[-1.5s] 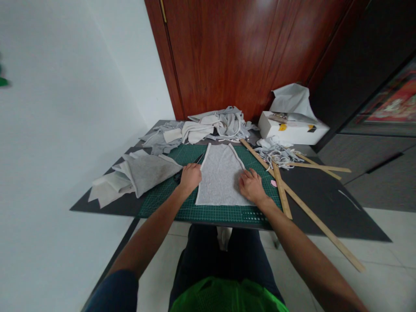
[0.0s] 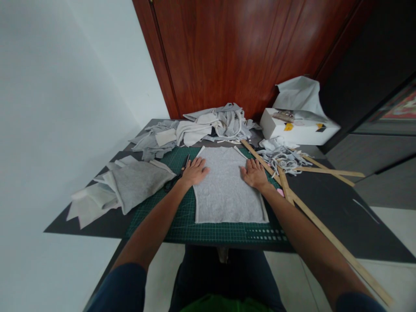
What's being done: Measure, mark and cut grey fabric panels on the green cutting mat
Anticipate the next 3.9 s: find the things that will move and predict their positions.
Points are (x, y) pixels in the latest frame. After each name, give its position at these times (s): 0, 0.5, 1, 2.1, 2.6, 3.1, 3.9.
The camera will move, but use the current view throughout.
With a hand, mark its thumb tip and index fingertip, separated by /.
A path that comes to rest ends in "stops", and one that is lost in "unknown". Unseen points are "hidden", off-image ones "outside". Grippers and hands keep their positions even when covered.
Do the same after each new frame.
short wooden ruler: (286, 188) (286, 188) (286, 188) (289, 194) (307, 193) (330, 191) (245, 199)
left hand: (207, 168)/(205, 160) (208, 168)/(207, 160) (218, 194)/(216, 181) (207, 192)/(205, 179) (207, 191)/(204, 179) (207, 191)/(205, 179) (199, 200)/(203, 188)
right hand: (243, 168)/(248, 160) (245, 169)/(250, 163) (234, 187)/(232, 177) (281, 187)/(286, 181) unknown

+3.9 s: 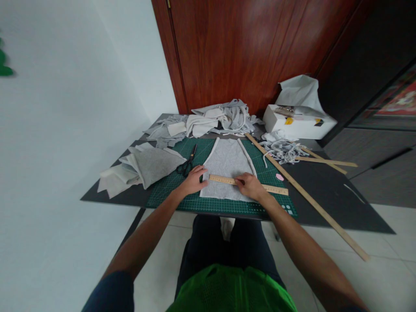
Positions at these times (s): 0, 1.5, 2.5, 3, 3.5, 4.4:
short wooden ruler: (246, 184) (240, 194) (243, 194) (243, 194) (241, 194) (236, 195)
left hand: (206, 182)/(209, 171) (208, 192)/(212, 189) (215, 195)/(215, 193) (216, 195)/(216, 192) (217, 196)/(217, 193) (201, 188)/(207, 189)
right hand: (237, 181)/(235, 185) (229, 196)/(223, 192) (268, 198)/(259, 192) (269, 198)/(261, 191) (263, 198)/(255, 193) (264, 199)/(258, 194)

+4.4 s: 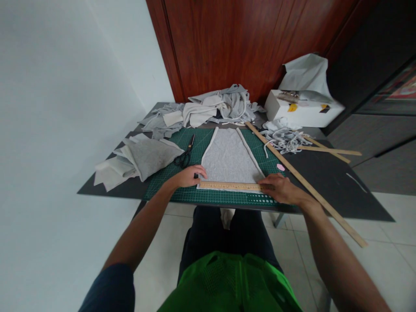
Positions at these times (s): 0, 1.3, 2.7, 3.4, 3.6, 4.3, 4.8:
left hand: (199, 180)/(206, 180) (198, 182)/(199, 183) (239, 189)/(238, 185) (238, 188)/(236, 186) (238, 188)/(236, 185) (228, 174)/(234, 177) (214, 184)/(217, 185)
right hand: (263, 189)/(257, 185) (272, 189)/(267, 185) (272, 189)/(265, 184) (274, 191)/(269, 184) (275, 191)/(270, 185) (251, 186)/(246, 188) (251, 186)/(246, 188)

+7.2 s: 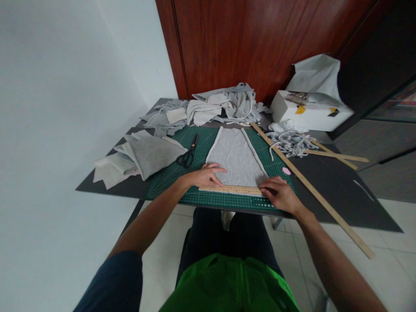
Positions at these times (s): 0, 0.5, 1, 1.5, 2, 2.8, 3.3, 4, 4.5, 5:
left hand: (217, 187)/(221, 188) (217, 187)/(220, 186) (217, 186)/(220, 185) (217, 185)/(220, 184) (218, 184)/(220, 184) (217, 184)/(218, 183) (217, 184)/(219, 185) (199, 167)/(202, 168) (195, 168)/(197, 170) (201, 181)/(207, 182)
right hand: (262, 189)/(259, 189) (264, 191)/(260, 189) (264, 191)/(260, 188) (264, 191)/(260, 187) (282, 194)/(272, 186) (289, 195)/(277, 186) (281, 188)/(273, 185) (259, 192)/(248, 190) stops

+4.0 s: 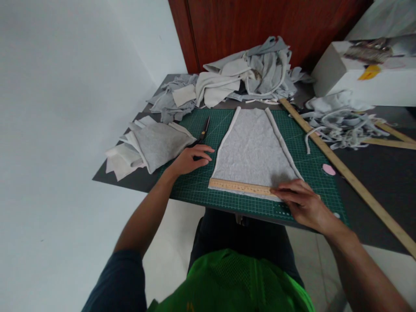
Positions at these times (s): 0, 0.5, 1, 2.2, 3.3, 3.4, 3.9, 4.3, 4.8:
short wooden ruler: (252, 190) (250, 190) (251, 189) (250, 188) (264, 185) (264, 184) (265, 184) (268, 185) (272, 181)
long wooden ruler: (341, 166) (341, 166) (341, 166) (341, 166) (341, 166) (341, 166) (341, 166) (344, 177) (353, 173)
left hand: (209, 162)/(212, 162) (204, 162)/(207, 163) (211, 176)/(218, 178) (208, 174)/(216, 178) (220, 180)/(236, 185) (221, 180)/(234, 183) (227, 182)/(235, 185) (231, 182)/(233, 186) (232, 175)/(238, 175)
right hand: (284, 196)/(270, 193) (284, 199)/(272, 194) (284, 200)/(272, 192) (284, 199)/(273, 191) (345, 183)/(338, 181) (340, 185)/(332, 184) (331, 182)/(321, 180) (340, 171)/(338, 165) (350, 170)/(348, 160)

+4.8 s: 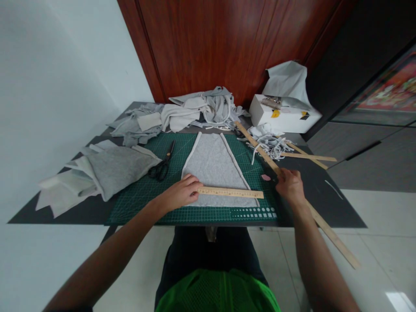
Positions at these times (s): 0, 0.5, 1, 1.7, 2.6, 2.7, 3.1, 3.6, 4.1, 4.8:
short wooden ruler: (225, 192) (219, 166) (217, 169) stops
long wooden ruler: (285, 179) (286, 181) (273, 184) (278, 184) (263, 202) (260, 201) (256, 201) (255, 201) (254, 205) (252, 204)
thin white fabric strip: (256, 148) (256, 148) (235, 154) (246, 151) stops
left hand: (196, 192)/(202, 192) (201, 166)/(204, 167) (235, 156)/(232, 158) (231, 147)/(238, 144) (193, 194)/(197, 192) (191, 196)/(195, 193) (183, 198)/(182, 195) (175, 205)/(179, 197) (175, 203)/(177, 199) (182, 201)/(179, 197)
right hand: (279, 177)/(277, 170) (274, 173)/(275, 170) (260, 175)/(259, 171) (263, 179)/(258, 175) (247, 194)/(240, 197) (245, 195)/(240, 198) (243, 199)/(239, 195) (251, 200)/(245, 193) (238, 204)/(233, 200) (248, 203)/(242, 198)

